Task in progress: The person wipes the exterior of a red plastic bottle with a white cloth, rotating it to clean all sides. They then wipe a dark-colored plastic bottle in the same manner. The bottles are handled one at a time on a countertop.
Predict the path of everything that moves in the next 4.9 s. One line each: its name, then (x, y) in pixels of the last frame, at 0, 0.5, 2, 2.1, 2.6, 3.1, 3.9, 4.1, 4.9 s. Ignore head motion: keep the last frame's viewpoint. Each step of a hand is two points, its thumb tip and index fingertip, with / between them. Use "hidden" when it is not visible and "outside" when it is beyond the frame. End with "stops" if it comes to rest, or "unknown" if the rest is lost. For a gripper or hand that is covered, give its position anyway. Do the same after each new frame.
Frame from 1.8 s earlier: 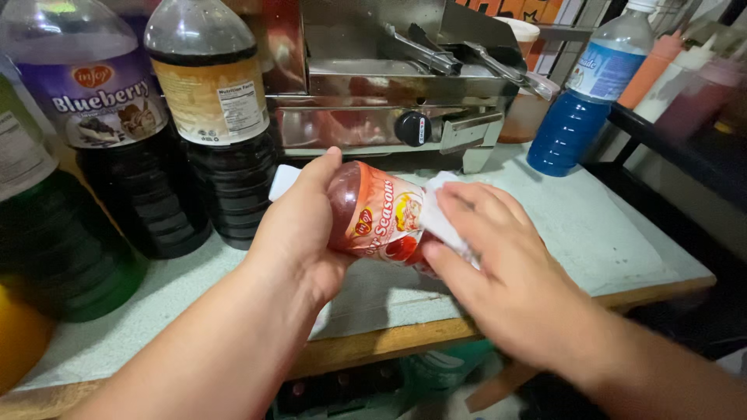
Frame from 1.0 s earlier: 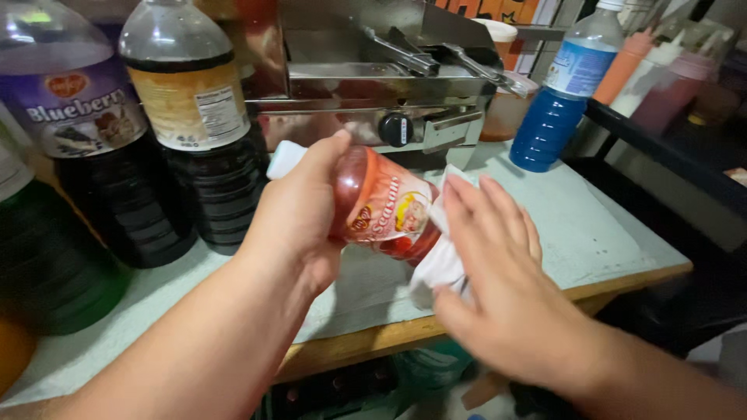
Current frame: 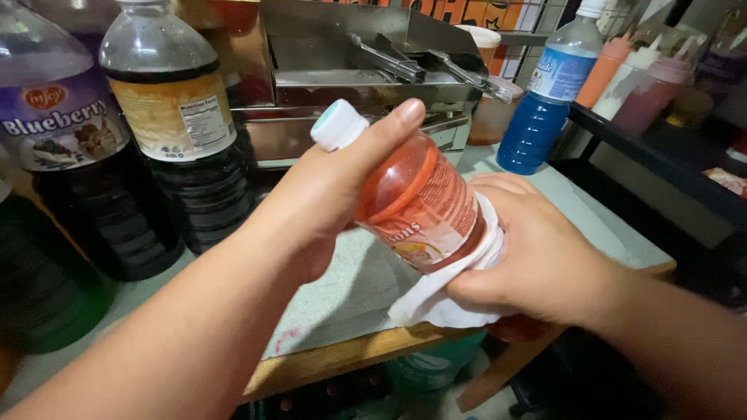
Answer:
red plastic syrup bottle: (430, 216) (406, 223) (405, 225) (406, 226) (392, 217) (387, 227) (405, 232) (409, 231) (399, 230)
white cloth: (461, 286) (462, 260) (459, 283) (463, 288) (439, 254) (495, 248) (479, 231) (478, 227) (461, 228)
left hand: (412, 110)/(423, 139) (361, 149)/(382, 144) (364, 168)/(371, 152) (376, 165)/(383, 147) (337, 139)/(362, 159) (315, 154)/(352, 174) (336, 160)/(358, 169) (348, 157)/(362, 164) (340, 166)/(358, 173)
right hand: (448, 286)/(434, 209) (444, 276)/(430, 208) (449, 283)/(421, 217) (448, 291)/(404, 230) (426, 270)/(426, 201) (498, 206)/(489, 197) (460, 203)/(451, 204) (451, 191)/(449, 201) (436, 304)/(428, 211)

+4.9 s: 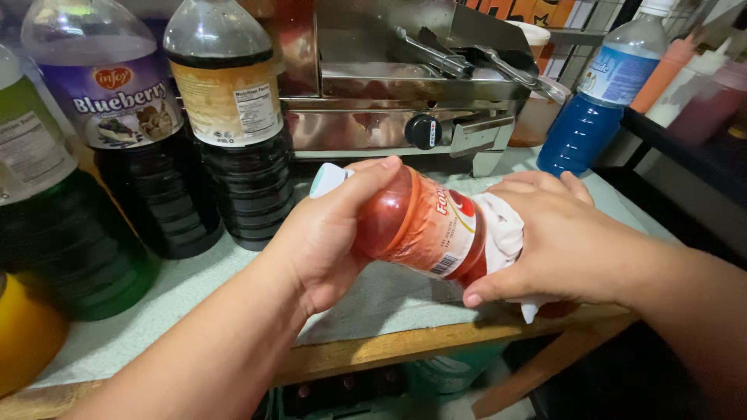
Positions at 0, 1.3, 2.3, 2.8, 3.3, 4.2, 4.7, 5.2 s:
red plastic syrup bottle: (441, 231) (429, 203) (427, 211) (439, 212) (405, 197) (406, 199) (417, 205) (406, 212)
white cloth: (502, 233) (479, 221) (488, 214) (491, 212) (486, 240) (455, 223) (462, 205) (457, 230)
left hand: (386, 163)/(402, 171) (385, 115)/(403, 157) (380, 131)/(397, 157) (387, 123)/(411, 146) (355, 110)/(368, 125) (360, 116)/(379, 147) (366, 113)/(392, 143) (362, 122)/(379, 150)
right hand: (471, 309)/(466, 214) (435, 278)/(483, 180) (451, 291)/(479, 171) (461, 282)/(456, 199) (483, 262)/(470, 220) (460, 248)/(462, 200) (470, 196)/(459, 177) (457, 261)/(455, 203)

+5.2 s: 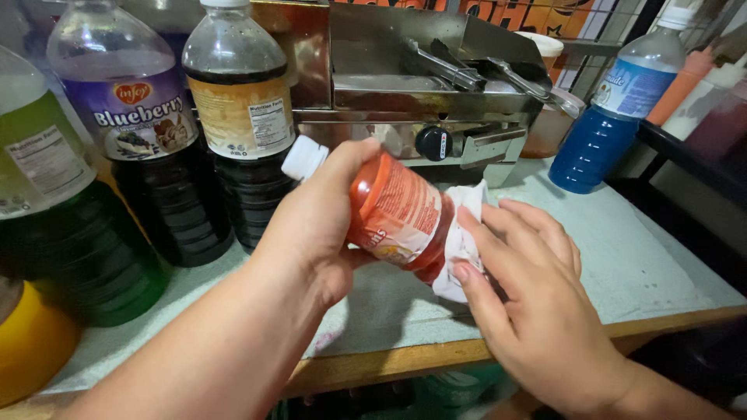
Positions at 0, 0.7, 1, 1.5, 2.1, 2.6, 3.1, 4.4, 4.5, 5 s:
red plastic syrup bottle: (411, 224) (425, 221) (420, 224) (424, 221) (419, 216) (434, 213) (435, 212) (416, 211) (409, 211) (436, 226)
white cloth: (462, 243) (472, 236) (512, 232) (499, 236) (482, 251) (493, 241) (485, 241) (472, 245) (461, 265) (498, 244)
left hand: (368, 136)/(385, 163) (389, 121)/(403, 150) (365, 115)/(386, 157) (370, 126)/(385, 160) (389, 143)/(393, 155) (410, 151)/(417, 150) (414, 138)/(403, 146) (390, 119)/(391, 130) (378, 109)/(384, 133) (401, 98)/(401, 102)
right hand: (463, 274)/(460, 216) (484, 227)/(467, 205) (533, 205)/(530, 186) (484, 200)/(484, 189) (486, 238)/(479, 213) (495, 194)/(492, 183) (491, 197)/(489, 190) (476, 211)/(479, 209) (474, 232)/(481, 211) (466, 199)/(459, 209)

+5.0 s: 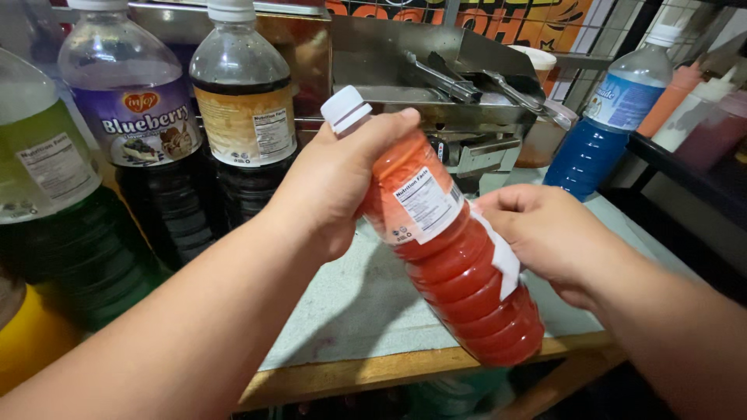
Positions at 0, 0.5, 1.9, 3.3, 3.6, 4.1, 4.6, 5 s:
red plastic syrup bottle: (441, 236) (414, 219) (414, 223) (406, 213) (416, 231) (401, 238) (399, 234) (395, 221)
white cloth: (502, 254) (475, 268) (486, 252) (464, 267) (479, 255) (474, 262) (467, 261) (463, 236)
left hand: (408, 114)/(408, 117) (352, 112)/(354, 117) (345, 128)/(357, 134) (350, 119)/(353, 148) (349, 132)/(362, 147) (338, 139)/(369, 189) (325, 149)/(348, 174) (327, 130)/(362, 159)
right hand: (470, 210)/(463, 220) (475, 232)/(482, 217) (484, 218)/(482, 205) (477, 239)/(486, 228) (482, 217)/(473, 217) (471, 225)/(472, 214) (478, 230)/(478, 218) (467, 241)/(467, 207)

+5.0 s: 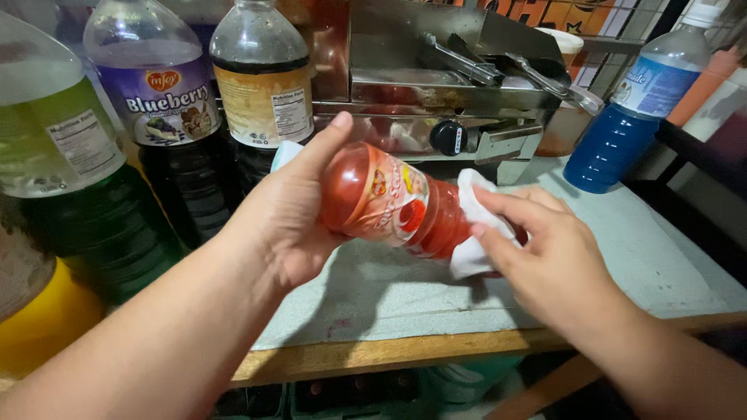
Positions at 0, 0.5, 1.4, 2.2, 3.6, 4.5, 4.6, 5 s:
red plastic syrup bottle: (409, 210) (420, 221) (423, 229) (407, 216) (405, 213) (408, 223) stops
white cloth: (476, 228) (480, 207) (490, 213) (472, 220) (461, 222) (479, 211) (476, 231) (483, 215)
left hand: (342, 115)/(376, 146) (351, 141)/(382, 158) (359, 135)/(374, 155) (330, 128)/(355, 150) (332, 132)/(344, 141) (335, 142)/(341, 149) (322, 148)/(331, 158) (320, 155)/(327, 162)
right hand: (481, 233)/(482, 198) (491, 210)/(490, 194) (487, 209)/(489, 198) (476, 208)/(477, 199) (463, 215)/(465, 205) (482, 205)/(475, 189) (485, 225)/(480, 205) (493, 214)/(488, 198)

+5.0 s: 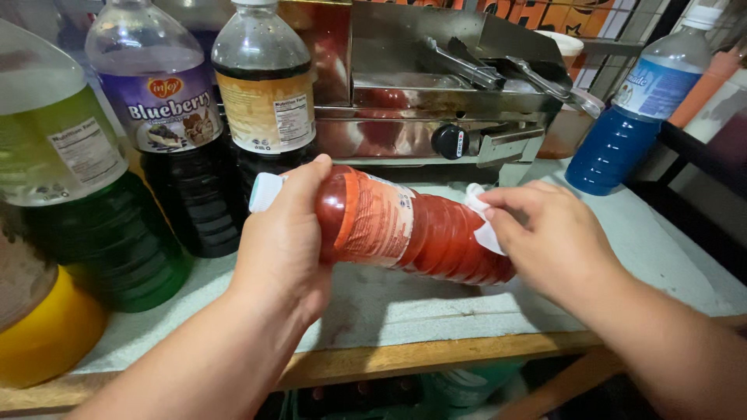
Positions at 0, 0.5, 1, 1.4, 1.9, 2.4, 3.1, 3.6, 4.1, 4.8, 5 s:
red plastic syrup bottle: (403, 229) (402, 233) (394, 240) (402, 217) (405, 221) (404, 228) (407, 228) (416, 236) (407, 235) (421, 240) (419, 235)
white cloth: (483, 219) (487, 242) (487, 258) (477, 216) (483, 214) (471, 210) (482, 222) (503, 246) (494, 231) (486, 216) (483, 209)
left hand: (320, 159)/(327, 167) (320, 162)/(331, 169) (315, 155)/(349, 187) (324, 144)/(349, 155) (333, 145)/(365, 171) (335, 160)/(346, 176) (329, 141)/(349, 174) (348, 148)/(369, 163) (325, 151)/(353, 183) (334, 171)/(359, 171) (344, 156)/(372, 168)
right hand: (494, 219)/(488, 202) (493, 225)/(493, 211) (490, 247)/(489, 233) (478, 207)/(479, 190) (485, 208)/(488, 197) (473, 208)/(471, 199) (484, 215)/(483, 203) (506, 231)/(507, 216) (493, 227)/(493, 213) (493, 214)/(486, 204) (493, 204)/(484, 199)

